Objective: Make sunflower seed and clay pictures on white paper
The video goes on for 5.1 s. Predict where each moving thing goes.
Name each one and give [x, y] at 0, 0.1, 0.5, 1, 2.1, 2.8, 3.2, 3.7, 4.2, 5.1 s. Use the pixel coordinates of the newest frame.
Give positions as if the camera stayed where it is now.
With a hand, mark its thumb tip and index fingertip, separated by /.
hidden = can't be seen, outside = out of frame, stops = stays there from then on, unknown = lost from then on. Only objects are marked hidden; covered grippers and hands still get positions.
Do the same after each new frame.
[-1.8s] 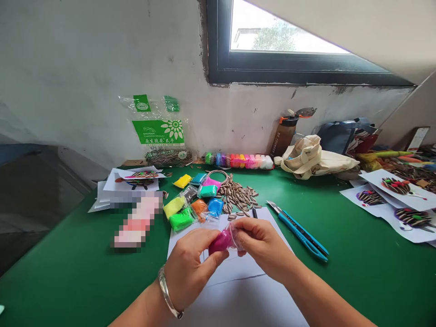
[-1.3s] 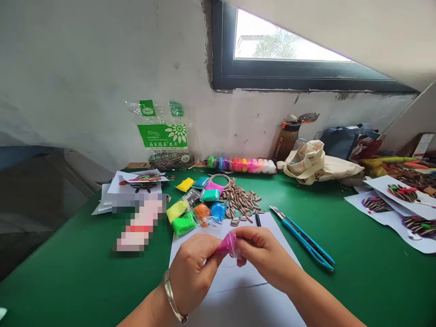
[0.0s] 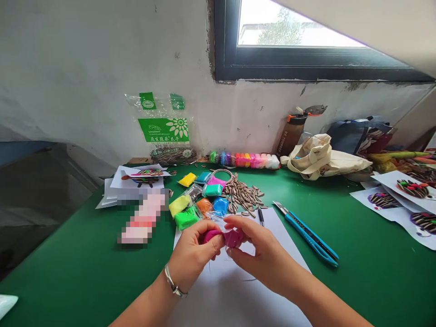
plastic packet of magenta clay: [217, 237] [218, 235] [219, 240] [221, 242] [220, 242] [222, 244] [219, 242] [218, 246] stops
left hand: [228, 235]/[224, 237] [228, 234]/[226, 234] [231, 237]/[229, 237] [237, 240]/[234, 246] [236, 238]/[232, 246] [236, 242]/[232, 240] [235, 243]/[229, 243] [229, 233]/[226, 238] [235, 241]/[231, 248] [233, 235]/[229, 244]
right hand: [233, 249]/[224, 222] [235, 245]/[226, 224] [233, 249]/[221, 241] [236, 243]/[226, 244] [236, 241]/[231, 245] [237, 243]/[229, 243] [231, 242]/[224, 235] [232, 249]/[218, 239] [236, 247]/[225, 247] [240, 240]/[227, 233]

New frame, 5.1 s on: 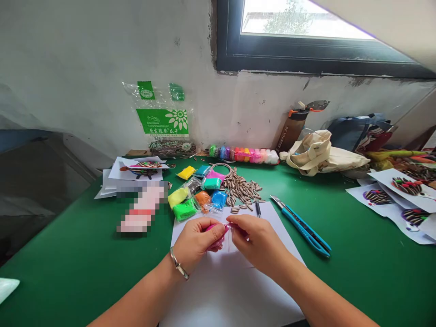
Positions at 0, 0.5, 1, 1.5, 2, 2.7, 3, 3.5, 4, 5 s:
plastic packet of magenta clay: [217, 236] [214, 230] [216, 239] [216, 241] [215, 241] [214, 235] [213, 236] [201, 198] [207, 203] [205, 204]
piece of magenta clay: hidden hidden [242, 232] [241, 232] [243, 234] [244, 238] [244, 231] [243, 220] [242, 211] hidden
left hand: [230, 225]/[226, 234] [226, 219]/[226, 225] [230, 229]/[229, 241] [232, 231]/[228, 240] [231, 231]/[225, 238] [228, 225]/[228, 236] [229, 226]/[223, 241] [204, 210]/[197, 185] [201, 208]/[202, 193] [200, 199]/[229, 192]
right hand: [236, 230]/[224, 224] [230, 228]/[223, 229] [230, 238]/[234, 241] [231, 236]/[233, 238] [233, 235]/[226, 242] [226, 227]/[233, 237] [228, 233]/[238, 244] [214, 200]/[217, 208] [244, 199]/[235, 204] [204, 231]/[210, 196]

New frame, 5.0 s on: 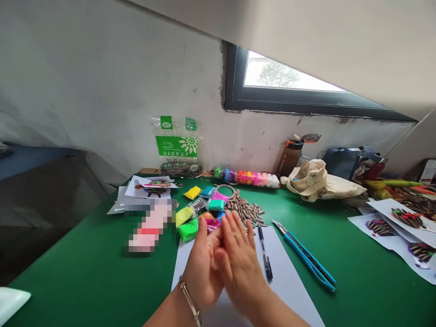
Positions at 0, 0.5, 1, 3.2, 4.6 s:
left hand: [209, 219]/[234, 213] [206, 222]/[240, 218] [212, 231]/[235, 217] [209, 222]/[223, 210] [217, 220]/[242, 219]

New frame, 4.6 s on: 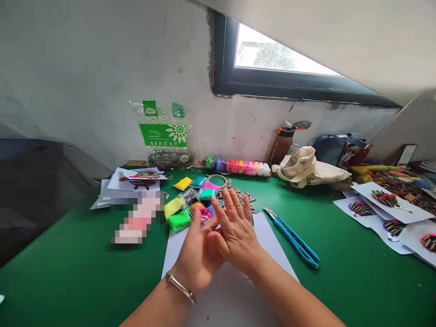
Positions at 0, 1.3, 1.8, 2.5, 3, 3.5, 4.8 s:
piece of magenta clay: hidden hidden [224, 235] [230, 228] [230, 228] [227, 230] [229, 234]
right hand: [202, 242]/[206, 205] [206, 242]/[195, 227] [222, 242]/[218, 234] [233, 220]/[229, 230] [230, 226]/[232, 235] [228, 227]/[232, 240] [229, 231]/[234, 244]

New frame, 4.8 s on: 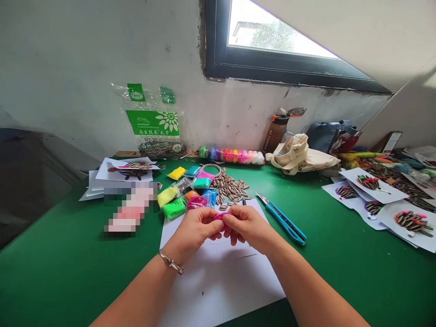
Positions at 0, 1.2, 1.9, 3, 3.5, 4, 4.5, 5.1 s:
left hand: [230, 221]/[226, 225] [228, 218]/[226, 219] [229, 219]/[226, 225] [225, 209]/[225, 227] [226, 213]/[221, 228] [230, 223]/[228, 223] [230, 219]/[227, 221] [230, 219]/[229, 227]
right hand: [221, 215]/[226, 227] [222, 219]/[225, 230] [223, 222]/[227, 232] [223, 221]/[224, 229] [221, 223]/[224, 231] [227, 214]/[224, 216] [227, 211]/[226, 210] [223, 216]/[221, 211]

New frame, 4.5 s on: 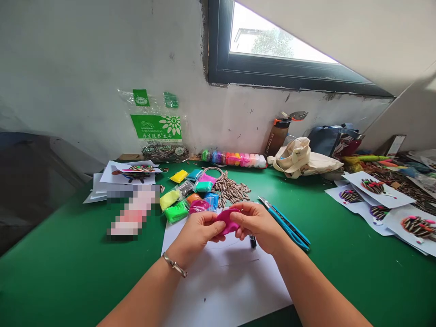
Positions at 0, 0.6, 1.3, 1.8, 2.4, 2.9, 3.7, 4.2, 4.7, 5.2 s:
piece of magenta clay: [228, 221] [230, 224] [231, 227] [228, 222] [224, 222] [215, 238] [221, 238] stops
left hand: [232, 222]/[230, 225] [233, 223]/[232, 231] [234, 231]/[232, 229] [230, 228]/[227, 229] [221, 221]/[220, 226] [210, 220]/[211, 230] [212, 235]/[218, 237] [213, 235]/[217, 235] [212, 239]/[219, 237] [213, 240]/[217, 240]
right hand: [230, 214]/[228, 214] [226, 220]/[223, 214] [229, 215]/[231, 221] [232, 212]/[235, 219] [228, 219]/[232, 222] [219, 233]/[222, 237] [228, 231]/[232, 240] [223, 234]/[225, 243] [226, 232]/[227, 241] [227, 235]/[227, 242]

